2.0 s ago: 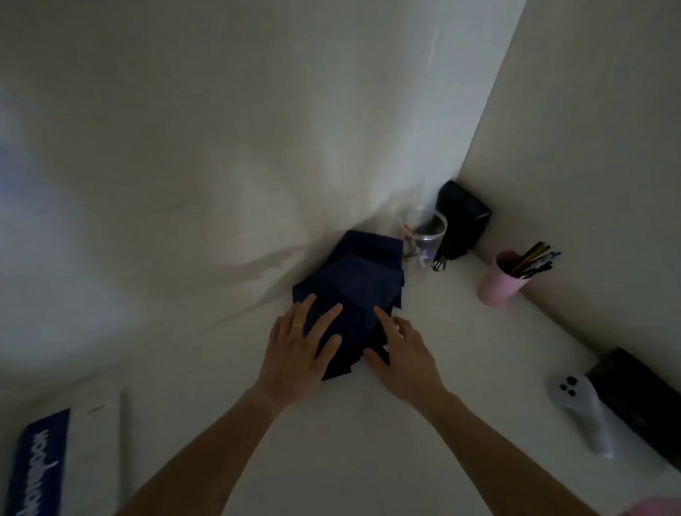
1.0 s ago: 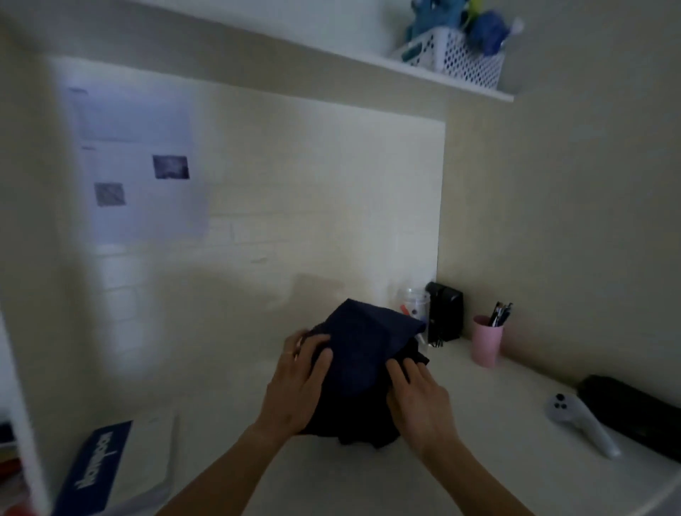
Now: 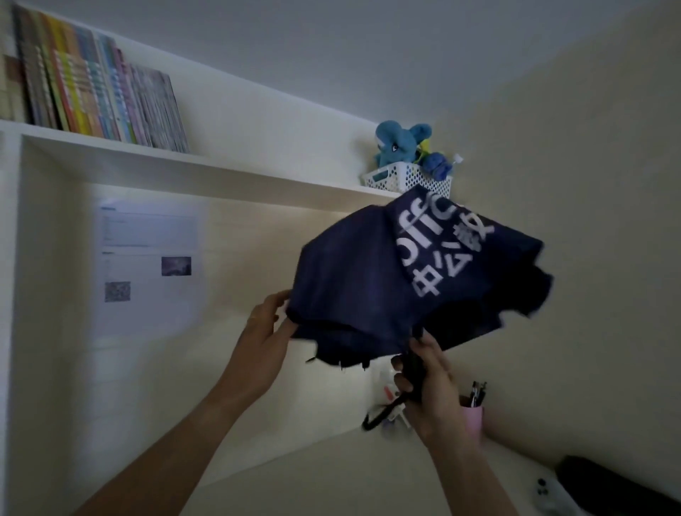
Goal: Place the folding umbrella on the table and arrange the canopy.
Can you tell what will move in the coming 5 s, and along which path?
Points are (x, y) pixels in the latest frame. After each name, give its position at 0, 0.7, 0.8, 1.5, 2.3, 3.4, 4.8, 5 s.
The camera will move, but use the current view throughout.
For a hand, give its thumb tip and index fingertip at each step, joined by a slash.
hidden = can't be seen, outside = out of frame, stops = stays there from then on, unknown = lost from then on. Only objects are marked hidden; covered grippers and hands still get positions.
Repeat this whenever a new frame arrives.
navy folding umbrella: (410, 279) (403, 295) (405, 294) (335, 454) (321, 500) (320, 445) (294, 487) (300, 510)
left hand: (296, 303)/(300, 288) (269, 331)/(264, 303) (281, 340)/(281, 324) (238, 427)/(238, 437) (261, 439)/(266, 448) (315, 434)/(314, 442) (252, 488)/(263, 459) (247, 495)/(248, 459)
right hand: (409, 344)/(410, 335) (414, 360)/(392, 351) (413, 361)/(391, 349) (373, 474)/(359, 473) (246, 460)/(254, 441) (348, 408)/(338, 413) outside outside

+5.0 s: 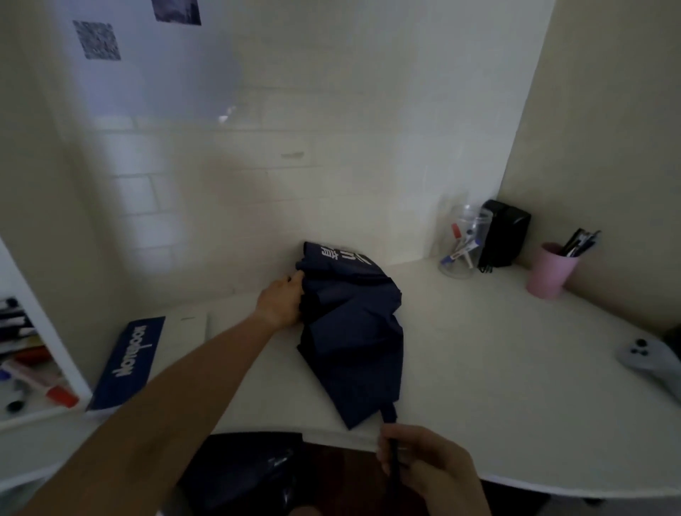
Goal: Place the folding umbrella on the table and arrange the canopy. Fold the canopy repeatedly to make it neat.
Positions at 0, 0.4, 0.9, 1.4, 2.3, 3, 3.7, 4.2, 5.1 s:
navy folding umbrella: (351, 325) (356, 328) (350, 343) (338, 331) (343, 337) (346, 343) (336, 348) (336, 354) (339, 355)
left hand: (299, 306)/(298, 275) (378, 441)/(383, 391) (342, 445)/(361, 418) (320, 404)/(331, 365) (295, 320)/(297, 319) (311, 324)/(314, 308) (295, 360)/(298, 338) (300, 390)/(302, 365) (298, 413)/(299, 404)
right hand: (371, 403)/(376, 395) (393, 470)/(404, 456) outside/(388, 506) (354, 399)/(347, 358) (393, 302)/(390, 290) (374, 348)/(380, 322) (375, 367)/(381, 361) (379, 379)/(375, 362) (368, 412)/(370, 419)

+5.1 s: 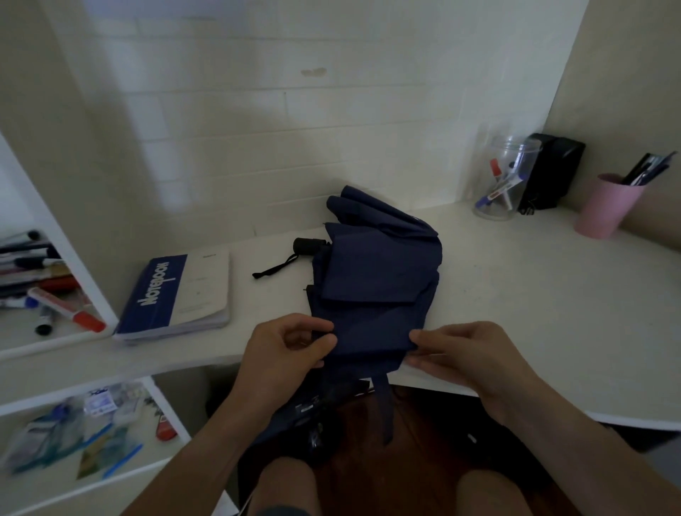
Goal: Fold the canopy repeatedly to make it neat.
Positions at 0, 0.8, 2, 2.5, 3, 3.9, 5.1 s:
left hand: (331, 338)/(332, 329) (343, 351)/(337, 355) (356, 241)/(352, 254) (332, 276)/(338, 272) (338, 295)/(316, 336) (342, 343)/(344, 323) (344, 311)/(337, 286)
right hand: (409, 336)/(410, 346) (381, 315)/(370, 267) (426, 245)/(426, 251) (424, 286)/(423, 291) (426, 306)/(429, 299) (411, 338)/(414, 317) (405, 339)/(388, 294)

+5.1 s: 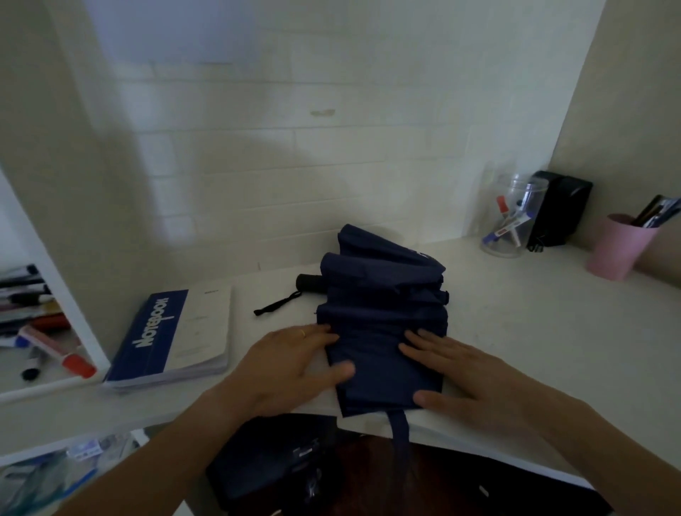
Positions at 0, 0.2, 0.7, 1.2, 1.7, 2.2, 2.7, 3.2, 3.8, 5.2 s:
left hand: (350, 361)/(342, 330) (325, 262)/(316, 278) (358, 237)/(366, 235) (349, 322)/(356, 311) (344, 310)/(346, 293) (353, 325)/(364, 329) (345, 320)/(358, 332) (359, 375)/(326, 417) (389, 381)/(395, 342) (372, 397)/(382, 349)
right hand: (416, 395)/(396, 341) (415, 399)/(395, 348) (419, 394)/(392, 351) (446, 337)/(449, 324) (424, 358)/(433, 342) (433, 343)/(433, 315) (424, 370)/(429, 330) (450, 403)/(440, 391) (457, 415)/(443, 415) (437, 275)/(435, 246)

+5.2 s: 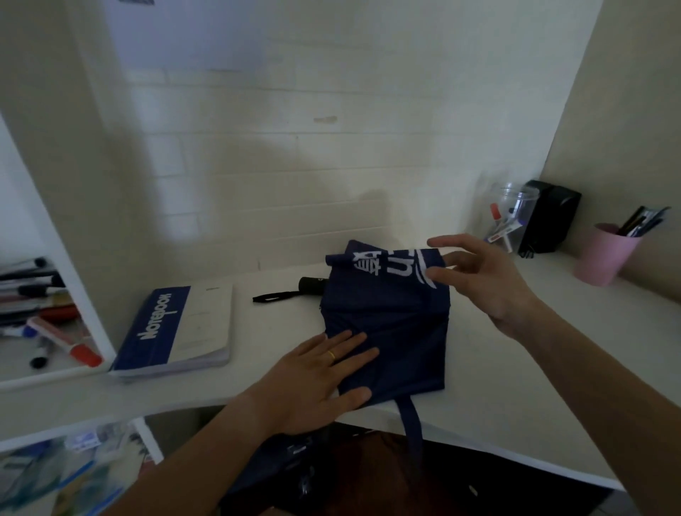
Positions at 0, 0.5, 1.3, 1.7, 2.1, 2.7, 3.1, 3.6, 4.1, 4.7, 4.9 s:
navy folding umbrella: (385, 316) (390, 319) (394, 325) (392, 321) (393, 318) (393, 314) (392, 316) (391, 309) (393, 330) stops
left hand: (367, 390)/(377, 345) (363, 387)/(349, 326) (369, 370)/(355, 306) (358, 387)/(347, 318) (364, 399)/(350, 323) (380, 383)/(393, 344) (373, 389)/(392, 353) (373, 389)/(389, 352) (374, 391)/(369, 357) (359, 363)/(361, 352) (350, 371)/(356, 353)
right hand: (430, 275)/(429, 249) (442, 384)/(432, 379) (447, 343)/(441, 339) (434, 373)/(435, 339) (421, 343)/(417, 303) (408, 388)/(392, 341) (426, 262)/(435, 271) (440, 265)/(447, 258) (450, 397)/(430, 377) (444, 386)/(438, 388) (444, 379)/(434, 370)

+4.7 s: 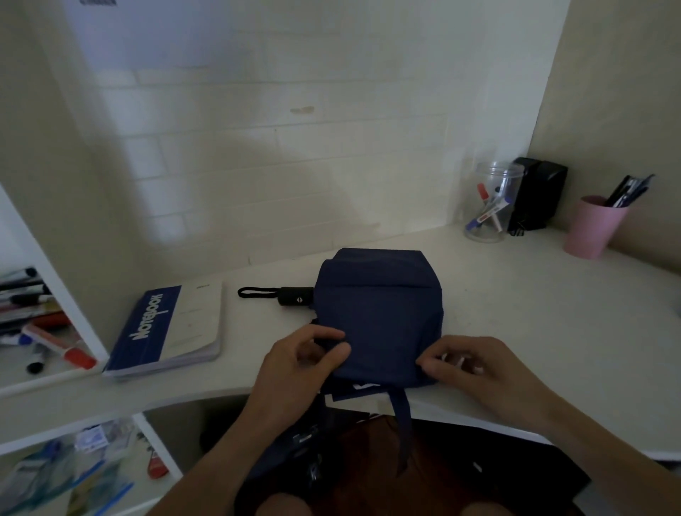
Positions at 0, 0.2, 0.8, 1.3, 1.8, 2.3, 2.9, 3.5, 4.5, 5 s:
left hand: (344, 348)/(345, 338) (336, 357)/(341, 339) (344, 369)/(337, 321) (343, 384)/(340, 336) (381, 363)/(378, 312) (379, 330)/(374, 314) (359, 379)/(376, 338) (357, 379)/(375, 338) (344, 322)/(340, 311) (352, 359)/(349, 320)
right hand: (425, 364)/(420, 367) (427, 358)/(417, 350) (430, 368)/(414, 338) (392, 367)/(371, 327) (390, 363)/(383, 311) (414, 377)/(400, 321) (412, 252)/(424, 263) (428, 247)/(432, 235) (421, 367)/(411, 331) (440, 374)/(438, 372)

